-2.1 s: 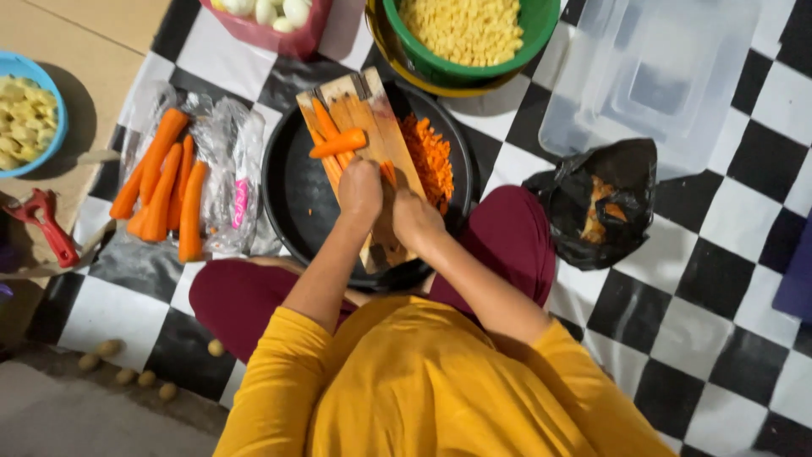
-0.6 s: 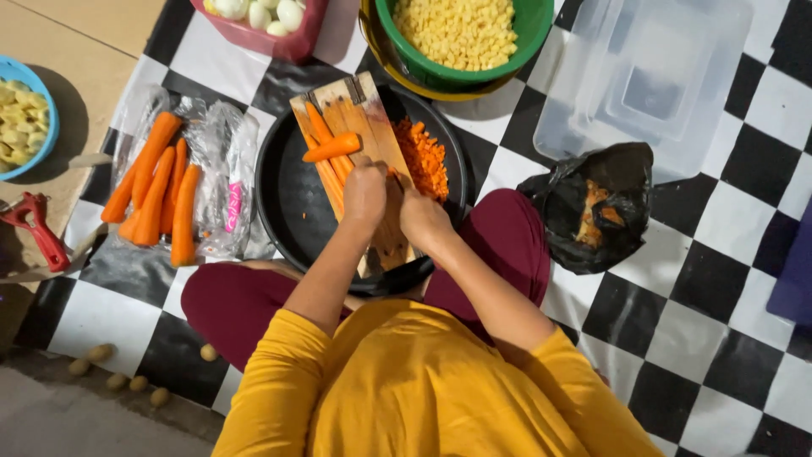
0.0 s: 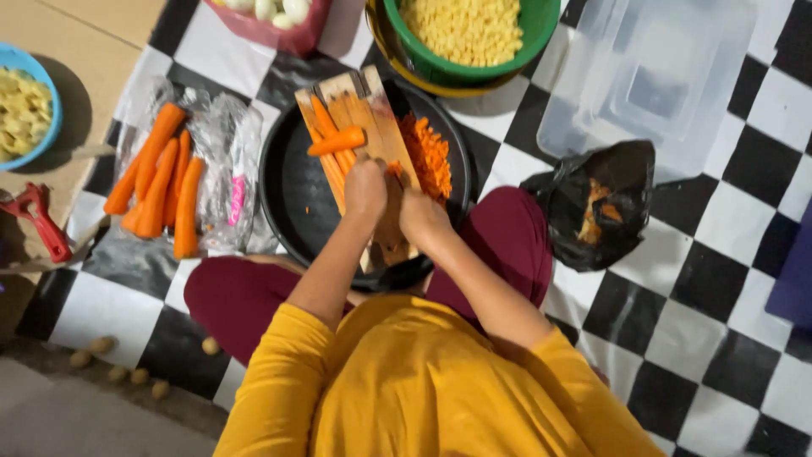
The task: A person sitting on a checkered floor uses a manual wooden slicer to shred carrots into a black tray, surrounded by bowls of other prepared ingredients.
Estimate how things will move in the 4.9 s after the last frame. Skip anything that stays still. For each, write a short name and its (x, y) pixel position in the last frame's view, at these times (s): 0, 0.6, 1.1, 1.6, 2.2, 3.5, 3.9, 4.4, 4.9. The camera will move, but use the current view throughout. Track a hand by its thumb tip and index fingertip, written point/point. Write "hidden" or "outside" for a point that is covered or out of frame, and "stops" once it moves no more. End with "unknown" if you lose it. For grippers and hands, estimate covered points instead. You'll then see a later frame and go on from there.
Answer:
kitchen knife: (401, 185) (404, 196) (407, 202) (389, 188) (393, 167) (383, 162) (396, 192) (382, 162) (389, 180)
short thick carrot piece: (337, 142) (337, 142) (337, 142) (356, 143) (378, 164) (378, 161) (385, 169) (381, 159) (388, 166)
small cut carrot piece: (392, 169) (387, 170) (387, 166) (361, 216) stops
left hand: (380, 174)/(382, 175) (382, 179)/(377, 180) (382, 173)/(380, 175) (356, 159)/(339, 135) (375, 163)/(364, 155) (375, 162)/(372, 154) (371, 161)/(368, 150) (369, 157)/(367, 157) (365, 153)/(367, 159)
right hand: (409, 205)/(412, 202) (409, 213)/(412, 217) (411, 217)/(418, 226) (398, 197)/(402, 213) (398, 180)/(398, 186) (394, 181)/(393, 178) (404, 227)/(406, 224) (391, 158)/(393, 174) (401, 194)/(400, 204)

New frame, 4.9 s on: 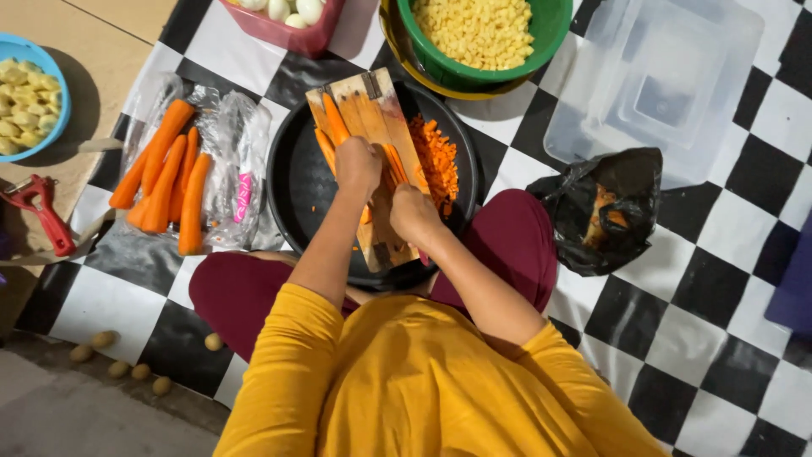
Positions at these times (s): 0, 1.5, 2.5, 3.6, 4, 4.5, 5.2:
kitchen knife: (393, 179) (425, 213) (419, 192) (400, 174) (399, 175) (403, 186) (392, 176)
left hand: (370, 151)/(372, 158) (392, 174)/(384, 162) (397, 186)/(381, 171) (392, 177)/(383, 175) (388, 181)/(384, 174) (386, 178)/(378, 181) (388, 190)/(380, 182)
right hand: (405, 194)/(404, 204) (426, 230)/(433, 241) (422, 208)/(428, 213) (407, 181)/(411, 193) (405, 192)/(413, 199) (406, 200)/(416, 208) (397, 193)/(407, 198)

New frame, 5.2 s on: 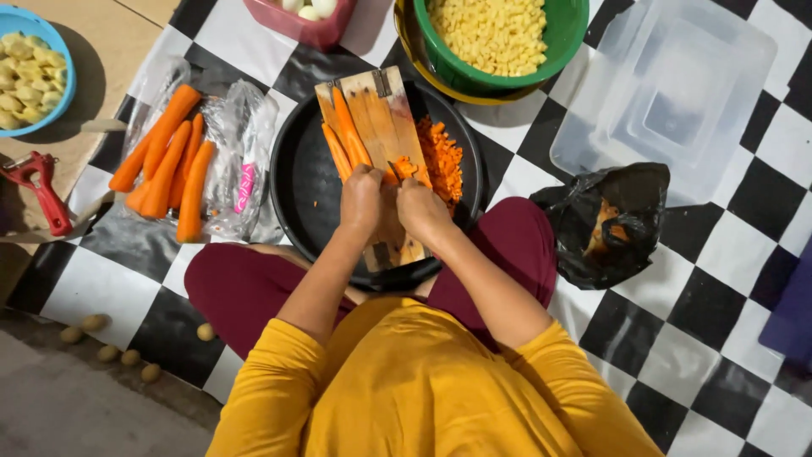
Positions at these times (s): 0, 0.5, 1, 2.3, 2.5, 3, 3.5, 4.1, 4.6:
kitchen knife: (396, 174) (398, 179) (400, 188) (391, 192) (394, 199) (389, 198) (385, 198) (437, 216) (462, 210)
left hand: (391, 187)/(384, 179) (389, 189)/(383, 180) (388, 190)/(381, 179) (384, 189)/(377, 186) (381, 190)/(369, 185) (376, 186)/(366, 190) (364, 187)/(365, 194) (406, 207)/(375, 173) (450, 164)/(444, 128)
right hand: (400, 191)/(409, 196) (402, 189)/(410, 200) (407, 208)/(415, 209) (397, 208)/(406, 216) (397, 213)/(406, 221) (394, 211)/(401, 221) (392, 216)/(398, 219) (438, 225)/(442, 239) (461, 224)/(457, 241)

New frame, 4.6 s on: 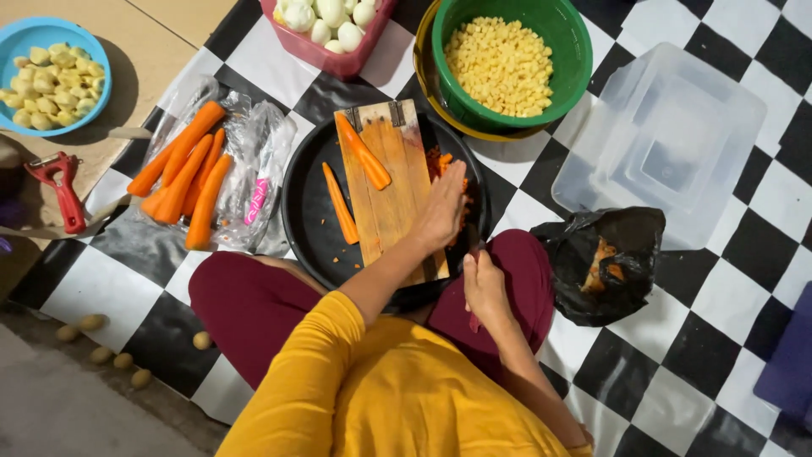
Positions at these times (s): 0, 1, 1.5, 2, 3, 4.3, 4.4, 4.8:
kitchen knife: (473, 241) (412, 192) (397, 170) (408, 215) (397, 176) (395, 178) (398, 188) (427, 235)
long tapered carrot piece: (364, 152) (394, 192) (395, 183) (400, 193) (395, 176) (398, 176) (400, 177) (403, 199)
left hand: (465, 197)/(463, 164) (392, 182)/(371, 165) (387, 185)/(389, 166) (391, 187)/(389, 163) (388, 185)/(390, 165) (384, 176)/(385, 169) (385, 175)/(385, 168) (402, 173)/(389, 180)
right hand: (471, 255)/(465, 271) (414, 204)/(418, 210) (410, 176)/(402, 189) (413, 235)/(413, 251) (408, 195)/(402, 207) (400, 180)/(395, 198) (402, 193)/(399, 210) (429, 251)/(429, 263)

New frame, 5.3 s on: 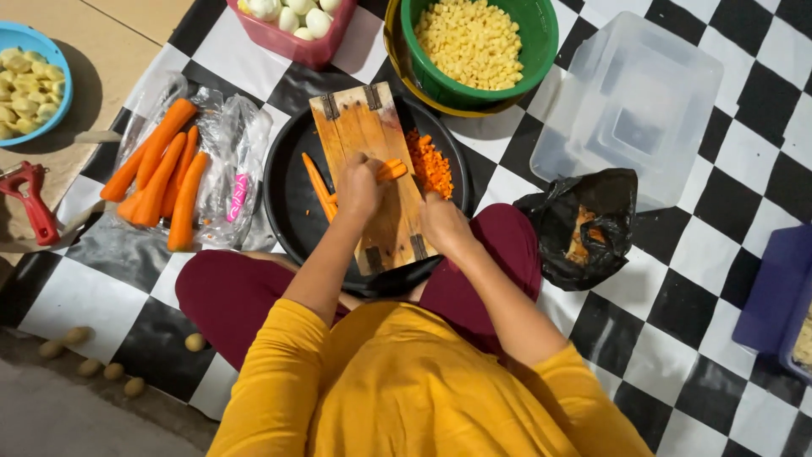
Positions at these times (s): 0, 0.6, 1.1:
kitchen knife: (420, 189) (408, 174) (396, 167)
right hand: (420, 202)/(431, 211) (412, 192)/(419, 196) (400, 179)/(406, 190)

